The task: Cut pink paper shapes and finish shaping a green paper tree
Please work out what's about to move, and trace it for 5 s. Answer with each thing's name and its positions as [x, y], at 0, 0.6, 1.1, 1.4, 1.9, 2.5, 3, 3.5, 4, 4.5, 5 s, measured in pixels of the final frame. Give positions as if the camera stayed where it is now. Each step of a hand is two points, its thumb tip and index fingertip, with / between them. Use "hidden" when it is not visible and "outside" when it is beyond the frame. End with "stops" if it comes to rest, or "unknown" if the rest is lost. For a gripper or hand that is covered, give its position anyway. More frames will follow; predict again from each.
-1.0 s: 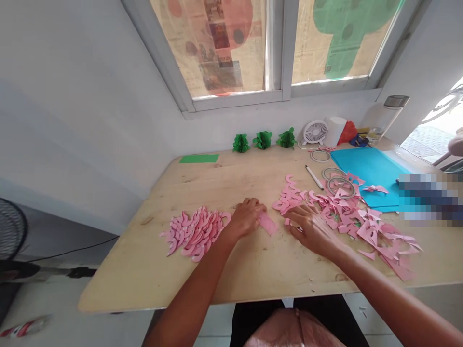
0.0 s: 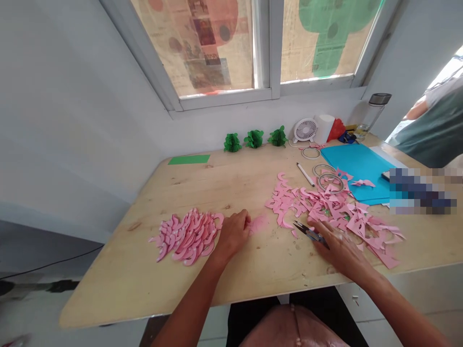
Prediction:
pink paper strip with drawn curves: [257, 225] [272, 228] [272, 222] [264, 224] [261, 219] [252, 216] [252, 219] stops
blue-handled thread snips: [312, 234] [314, 230] [303, 220] [295, 223] [294, 220] [284, 246] stops
left hand: [245, 228]/[250, 225] [270, 227]/[265, 215] [263, 220]/[256, 205] [279, 231]/[278, 233] [274, 223]/[274, 230] [268, 218]/[266, 226] [266, 218]/[274, 234] [271, 219]/[274, 230] [274, 223]/[273, 233] [275, 223]/[274, 239] [271, 221]/[274, 240]
right hand: [319, 238]/[309, 226] [314, 222]/[306, 223] [290, 224]/[301, 237] [281, 227]/[290, 238] [282, 224]/[286, 229] [281, 236]/[272, 245] [281, 237]/[277, 253] [282, 236]/[279, 256] [282, 236]/[276, 252] [283, 238]/[279, 257] [283, 238]/[281, 260]

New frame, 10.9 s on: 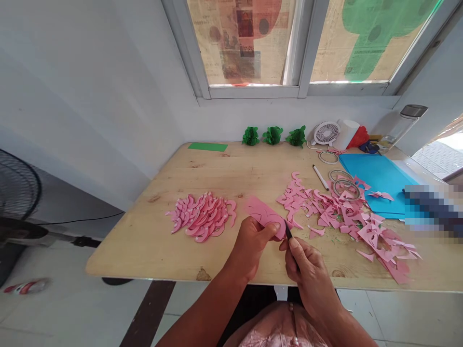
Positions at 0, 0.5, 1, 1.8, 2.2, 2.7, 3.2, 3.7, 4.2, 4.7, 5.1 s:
left hand: [282, 224]/[280, 235] [279, 227]/[277, 235] [277, 231]/[277, 239] stops
right hand: [290, 239]/[282, 253] [289, 241]/[282, 256] [288, 242]/[281, 256] [287, 243]/[280, 257] [287, 242]/[281, 257] [287, 244]/[280, 258] [287, 245]/[280, 258] [286, 246]/[279, 259] stops

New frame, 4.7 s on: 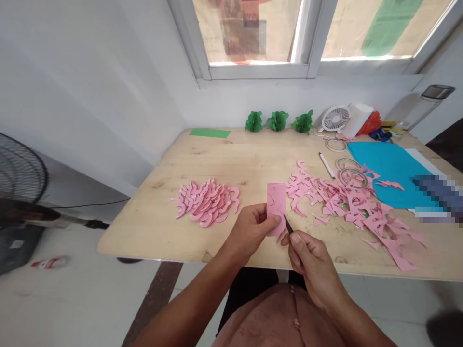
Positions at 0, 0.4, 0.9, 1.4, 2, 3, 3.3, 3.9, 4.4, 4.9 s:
pink paper strip with drawn curves: [276, 208] [278, 209] [280, 211] [284, 211] [285, 210] [284, 212] [284, 212] [284, 213] [279, 211] [282, 216]
blue-handled thread snips: [292, 234] [293, 235] [293, 236] [293, 234] [293, 234] [293, 235] [294, 235] [295, 234] [303, 231] [303, 223]
right hand: [292, 235]/[284, 246] [292, 235]/[285, 247] [292, 235]/[284, 246] [292, 234]/[284, 245] [292, 234]/[284, 246] [292, 235]/[285, 247] [292, 233]/[285, 246] [292, 234]/[287, 248] [303, 232]/[293, 242] [290, 227]/[290, 230]

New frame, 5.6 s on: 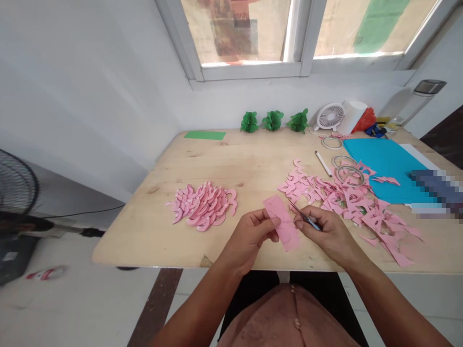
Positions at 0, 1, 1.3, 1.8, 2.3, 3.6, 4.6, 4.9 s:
pink paper strip with drawn curves: [281, 222] [287, 229] [286, 228] [276, 223] [277, 230] [282, 230] [286, 230] [288, 230]
blue-handled thread snips: [307, 219] [291, 213] [290, 212] [305, 225] [304, 249] [296, 248] stops
left hand: [283, 219]/[282, 225] [285, 228]/[291, 226] [286, 228]/[291, 228] [276, 225]/[276, 228] [277, 231]/[278, 230] [282, 228]/[285, 234] [284, 229]/[286, 234] [286, 229]/[288, 231]
right hand: [295, 223]/[299, 230] [281, 220]/[282, 223] [279, 221]/[281, 224] [304, 216]/[295, 229] [299, 235]/[304, 261] [294, 236]/[283, 250] [295, 236]/[295, 261] [293, 238]/[292, 263]

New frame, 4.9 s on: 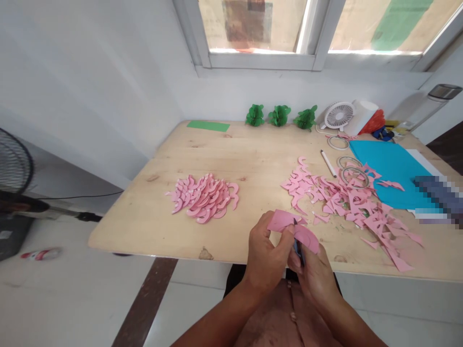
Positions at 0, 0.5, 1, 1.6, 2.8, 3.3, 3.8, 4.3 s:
left hand: [291, 228]/[293, 229] [292, 229]/[293, 232] [294, 228]/[296, 231] [293, 230]/[296, 235] [290, 232]/[293, 245] [289, 232]/[291, 241] [286, 232]/[288, 244] [284, 233]/[291, 239]
right hand: [297, 237]/[293, 262] [296, 236]/[296, 262] [296, 236]/[297, 260] [295, 237]/[296, 260] [295, 239]/[297, 261] [295, 239]/[292, 261] [294, 240]/[285, 255] [291, 242]/[289, 262]

